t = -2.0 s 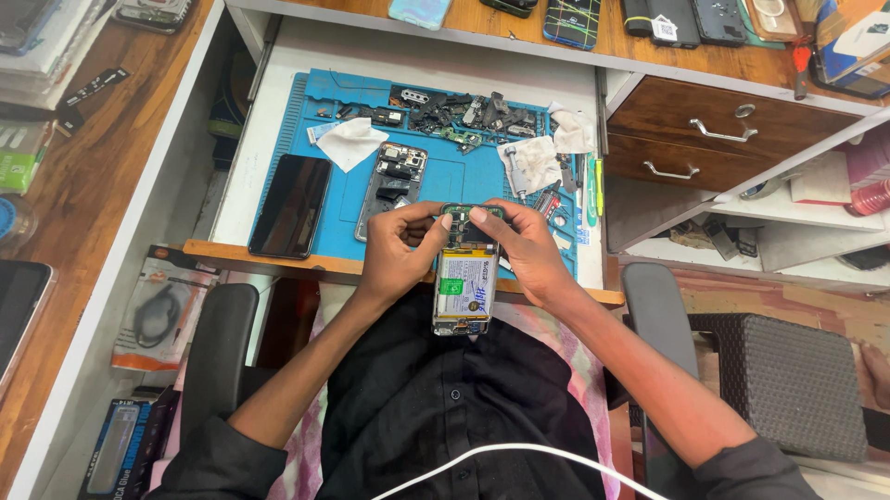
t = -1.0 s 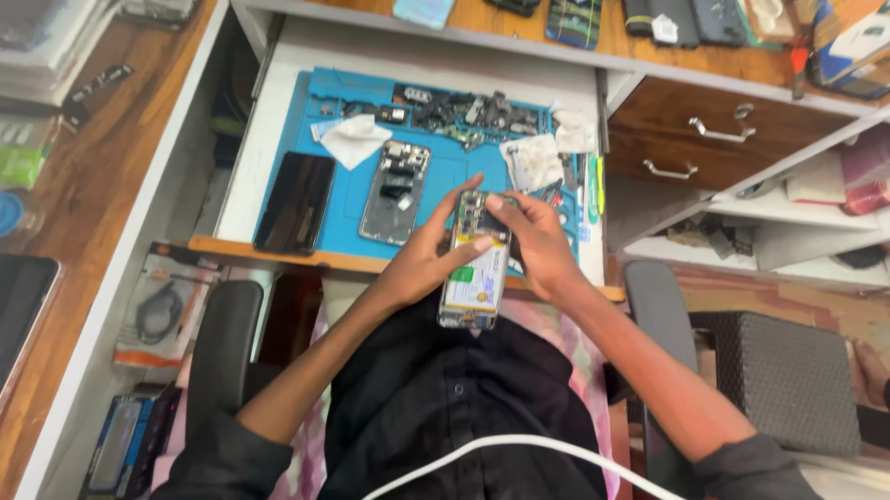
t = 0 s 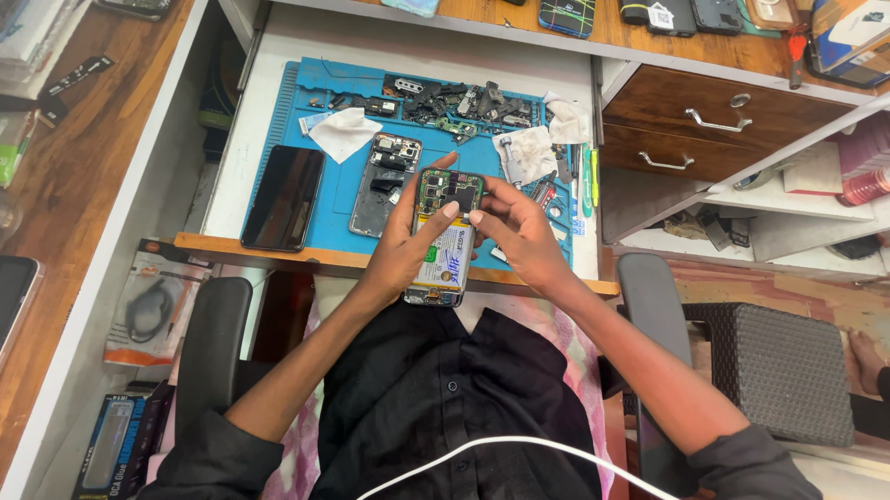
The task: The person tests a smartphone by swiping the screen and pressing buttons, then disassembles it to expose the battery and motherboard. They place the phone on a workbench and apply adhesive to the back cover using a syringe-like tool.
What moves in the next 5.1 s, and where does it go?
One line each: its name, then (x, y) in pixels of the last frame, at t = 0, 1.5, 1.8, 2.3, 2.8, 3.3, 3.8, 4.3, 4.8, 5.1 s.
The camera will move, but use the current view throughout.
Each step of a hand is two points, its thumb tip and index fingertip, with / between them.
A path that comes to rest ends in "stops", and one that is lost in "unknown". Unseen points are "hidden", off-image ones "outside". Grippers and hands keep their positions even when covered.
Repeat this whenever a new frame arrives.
open phone with green motherboard and yellow-edged battery: (444, 237) (449, 248) (462, 230) (471, 184) (464, 195) (462, 198) (460, 195) stops
small black phone component: (391, 162) (391, 162) (391, 162) (391, 162) (388, 160) (387, 157) (434, 182) (460, 219) stops
left hand: (455, 205)/(452, 155) (458, 216)/(462, 179) (441, 195)/(447, 168) (375, 147)/(383, 137) (380, 145)/(386, 135) (383, 156)/(384, 144) (419, 204)/(423, 194) (431, 230)/(431, 221) (419, 237)/(419, 223) (422, 240)/(420, 227)
right hand: (473, 215)/(462, 186) (480, 198)/(461, 204) (490, 192)/(476, 195) (488, 146)/(493, 133) (472, 160)/(476, 149) (469, 164)/(490, 150) (468, 163)/(485, 148) (480, 219)/(479, 206) (461, 233)/(469, 223) (462, 231)/(471, 221)

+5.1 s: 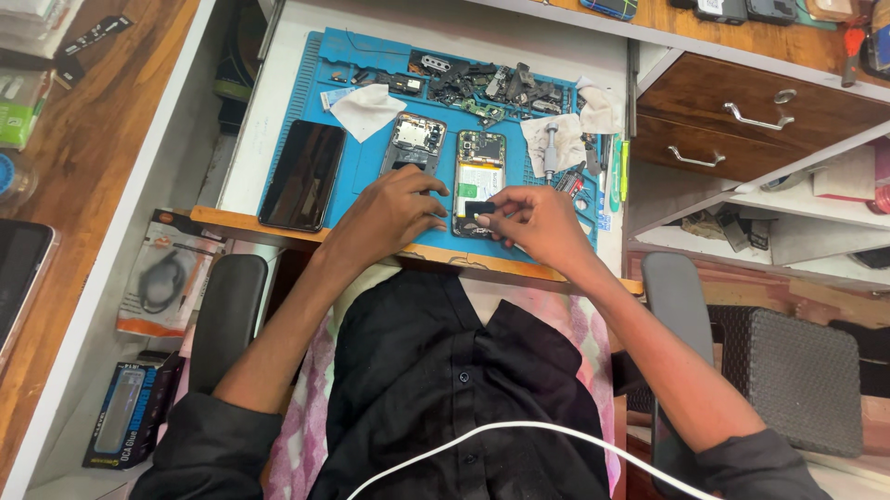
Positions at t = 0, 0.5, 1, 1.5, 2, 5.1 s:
open phone with green motherboard and yellow-edged battery: (480, 183) (480, 183) (480, 183) (480, 183) (480, 183) (415, 158)
small black phone component: (480, 211) (480, 211) (480, 210) (479, 209) (480, 210) (403, 194)
left hand: (441, 229)/(440, 215) (453, 219)/(452, 212) (451, 216)/(440, 215) (452, 205)/(447, 199) (414, 161)/(417, 180) (433, 204)/(406, 147)

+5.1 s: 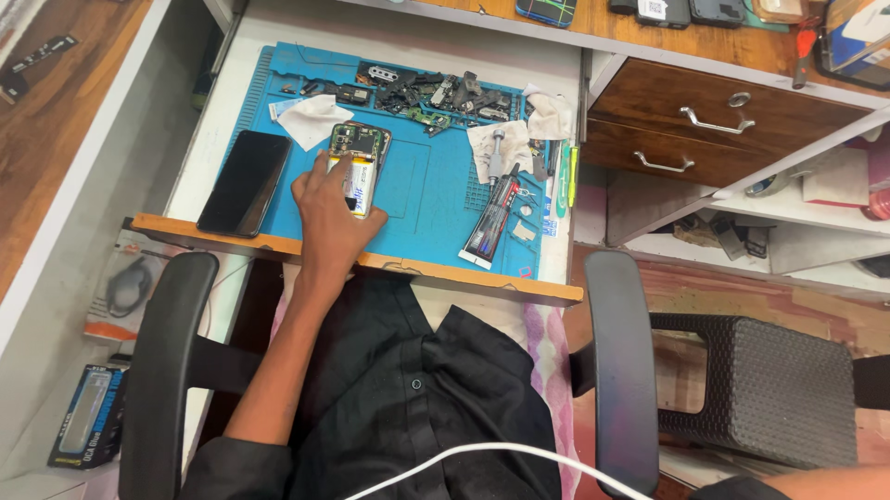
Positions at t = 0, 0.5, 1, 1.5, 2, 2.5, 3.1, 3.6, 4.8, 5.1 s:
open phone with green motherboard and yellow-edged battery: (353, 169) (342, 171) (326, 162) (324, 171) stops
small black phone component: (349, 204) hidden hidden hidden (317, 197) stops
gray phone back cover with dotted lining: hidden hidden hidden (314, 193) (253, 206) (308, 173) (302, 180) (299, 188) stops
open phone with black internals and white battery: hidden hidden hidden (396, 166) (363, 223) (403, 205) (408, 196) (417, 196) stops
silver precision screwdriver: (496, 157) (496, 157) (496, 157) (496, 157) (496, 157) (496, 157) (496, 157) (496, 157) (499, 186) (490, 187)
left hand: (374, 213)/(345, 159) (367, 213)/(332, 154) (340, 202)/(317, 138) (370, 209)/(343, 125) (395, 264)/(369, 177) (402, 201)/(348, 158) (388, 214)/(358, 199) (394, 220)/(354, 169) (445, 249)/(455, 193) (447, 248)/(455, 194)

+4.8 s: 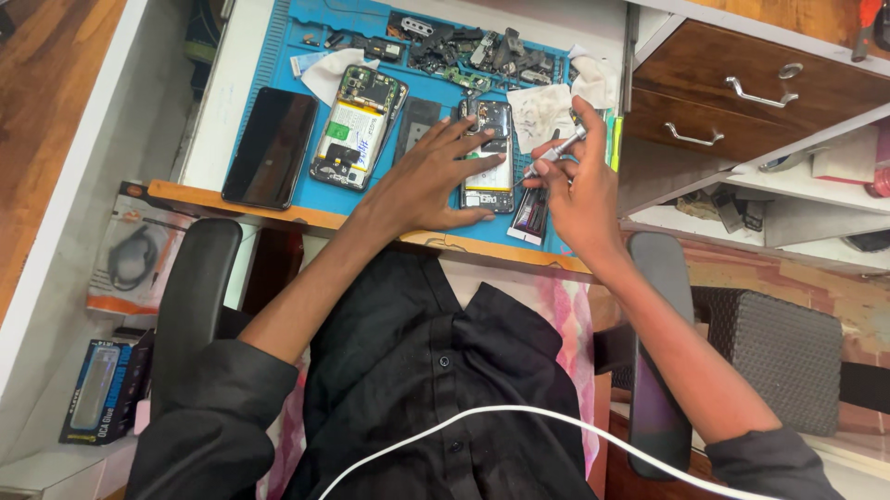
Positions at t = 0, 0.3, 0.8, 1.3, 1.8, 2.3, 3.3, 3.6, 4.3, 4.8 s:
silver precision screwdriver: (555, 151) (546, 151) (522, 157) (511, 163) (506, 170) (509, 165) (503, 172) stops
left hand: (487, 218)/(501, 157) (488, 217)/(500, 158) (488, 219)/(500, 159) (479, 221)/(489, 162) (470, 220)/(476, 184) (472, 218)/(474, 183) (388, 152)/(364, 98) (387, 152)/(362, 86) (393, 154)/(353, 71) (383, 154)/(350, 77)
right hand: (544, 161)/(575, 99) (541, 163)/(562, 104) (508, 173)/(519, 122) (523, 177)/(506, 138) (540, 173)/(502, 129) (525, 175)/(508, 123) (520, 176)/(505, 127) (507, 172)/(511, 119) (498, 175)/(508, 117) (496, 173)/(508, 115)

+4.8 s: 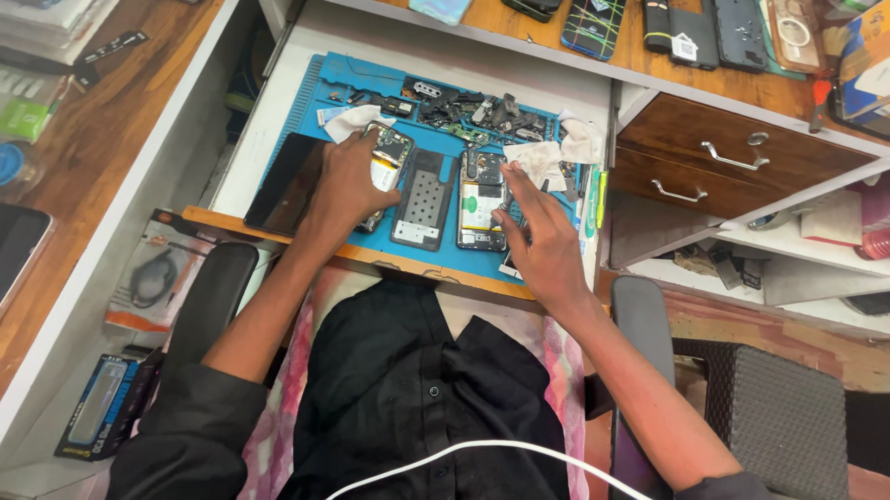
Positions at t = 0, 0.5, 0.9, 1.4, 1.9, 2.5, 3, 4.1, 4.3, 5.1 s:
open phone with green motherboard and yellow-edged battery: (378, 174) (372, 174) (374, 171) (372, 167) (373, 167) (373, 166) (373, 168) (367, 167) (366, 167) (360, 161)
silver precision screwdriver: (501, 212) (495, 210) (498, 203) (511, 188) (436, 181) (449, 160) (444, 149) (431, 167) (423, 163) (415, 147)
left hand: (397, 195)/(373, 129) (398, 197)/(372, 143) (400, 196)/(376, 150) (395, 193)/(374, 145) (393, 191)/(373, 136) (394, 189)/(373, 133) (394, 185)/(375, 135) (389, 176)/(370, 130) (389, 175)/(369, 130) (379, 169)/(360, 129)
right hand: (495, 216)/(506, 166) (483, 222)/(492, 171) (484, 218)/(497, 165) (487, 204)/(510, 147) (428, 189)/(440, 147) (431, 152)/(446, 127) (438, 153)/(457, 115) (424, 168)/(439, 145) (425, 157)/(433, 146) (417, 140)/(427, 135)

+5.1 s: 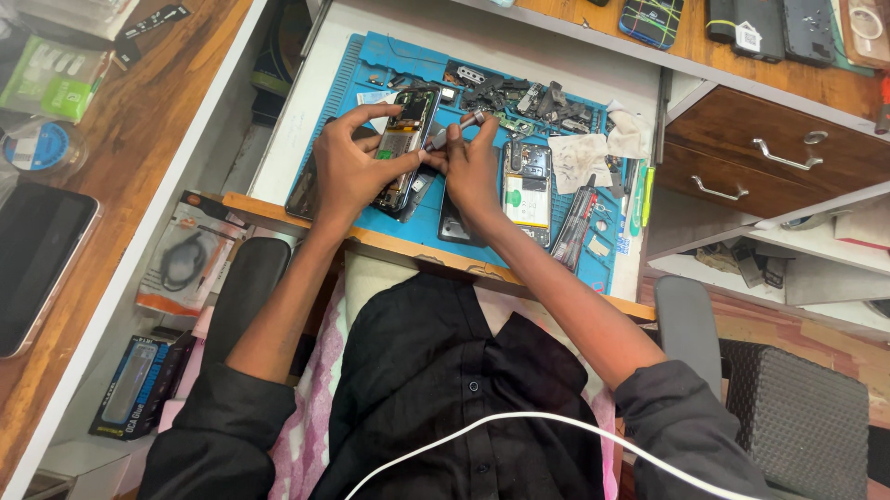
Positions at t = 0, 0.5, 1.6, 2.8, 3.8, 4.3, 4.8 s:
open phone with green motherboard and yellow-edged battery: (402, 146) (402, 146) (412, 156) (427, 111) outside outside outside
silver precision screwdriver: (451, 132) (463, 124) (491, 158) (513, 173) (606, 185) (614, 182) (584, 189)
left hand: (418, 155)/(398, 111) (417, 154)/(397, 112) (432, 182)/(412, 127) (445, 140)/(424, 83) outside outside (522, 258)/(540, 211)
right hand: (454, 125)/(463, 120) (466, 113)/(473, 112) (484, 160)/(497, 148) (518, 164)/(522, 160) (624, 170)/(609, 167) (617, 171)/(613, 162) (574, 194)/(599, 145)

